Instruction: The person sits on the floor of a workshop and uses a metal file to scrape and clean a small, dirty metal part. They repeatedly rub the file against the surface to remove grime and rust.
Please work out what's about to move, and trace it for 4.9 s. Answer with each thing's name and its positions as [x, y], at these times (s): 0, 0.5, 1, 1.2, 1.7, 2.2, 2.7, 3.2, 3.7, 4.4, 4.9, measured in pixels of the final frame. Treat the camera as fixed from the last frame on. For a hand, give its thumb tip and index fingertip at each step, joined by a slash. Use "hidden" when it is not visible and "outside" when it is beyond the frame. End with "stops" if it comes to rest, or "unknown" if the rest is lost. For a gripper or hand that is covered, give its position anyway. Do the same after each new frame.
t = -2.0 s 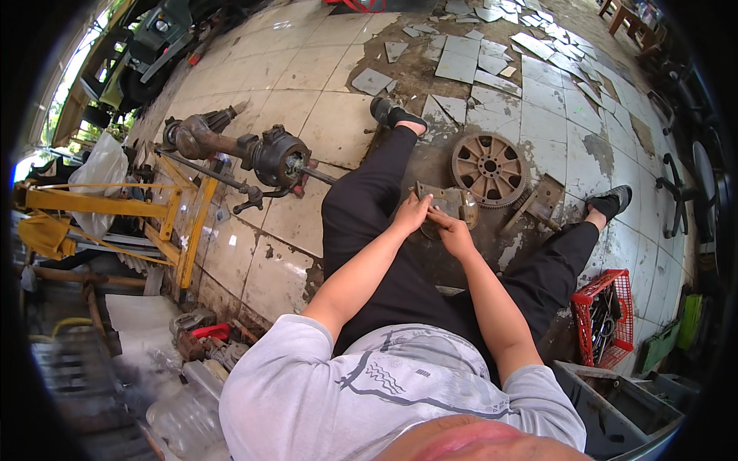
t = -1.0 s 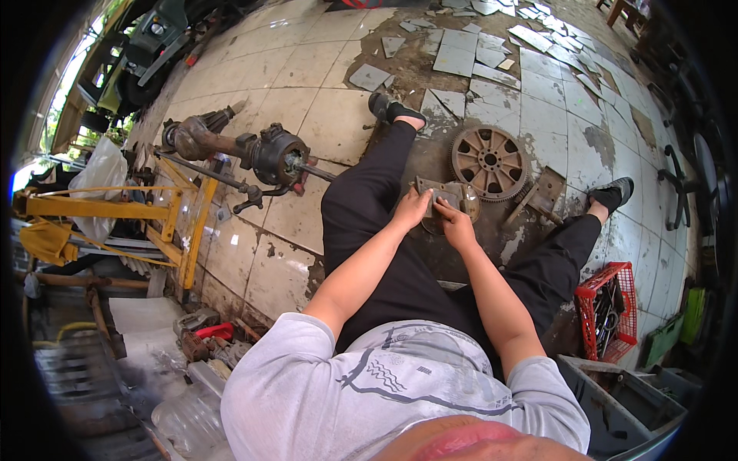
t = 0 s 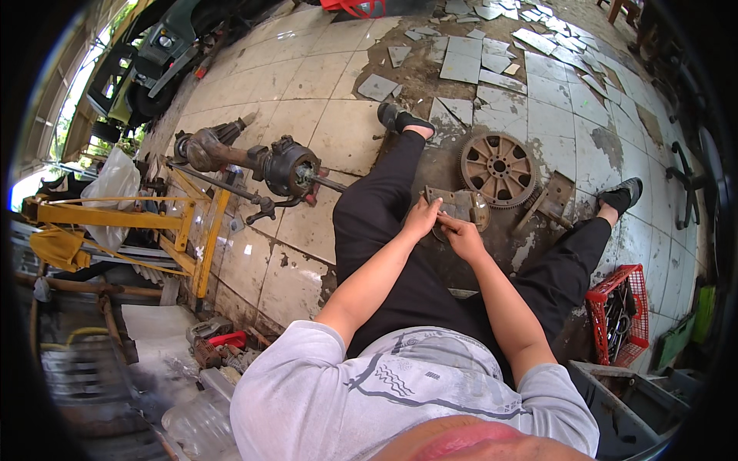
flat metal file: [443, 213] [442, 214] [447, 209] [443, 208] [441, 213] [439, 215] [443, 212] [449, 209] [455, 208] [457, 207] [473, 191]
right hand: [444, 230]/[437, 216] [444, 229]/[436, 216] [449, 226]/[442, 213] [447, 225]/[439, 211] [443, 229]/[435, 215] [444, 234]/[433, 220] [449, 230]/[438, 217] [451, 228]/[442, 214] [455, 226]/[446, 213] [462, 222]/[455, 211] [476, 206]/[472, 196]

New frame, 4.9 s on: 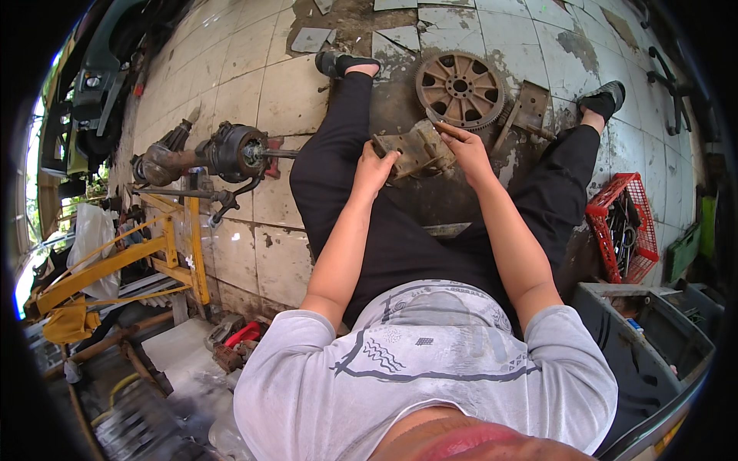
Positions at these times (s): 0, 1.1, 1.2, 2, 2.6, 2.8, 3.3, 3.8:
rusty metal mounting bracket: [413, 152] [424, 146] stops
flat metal file: [435, 120] [417, 157] [418, 156] [416, 152] [420, 142] [417, 147] stops
left hand: [395, 152]/[384, 142] [406, 138]/[420, 143] stops
right hand: [443, 135]/[436, 125] [425, 172]/[417, 157] [425, 173]/[415, 157] [423, 167]/[413, 152] stops

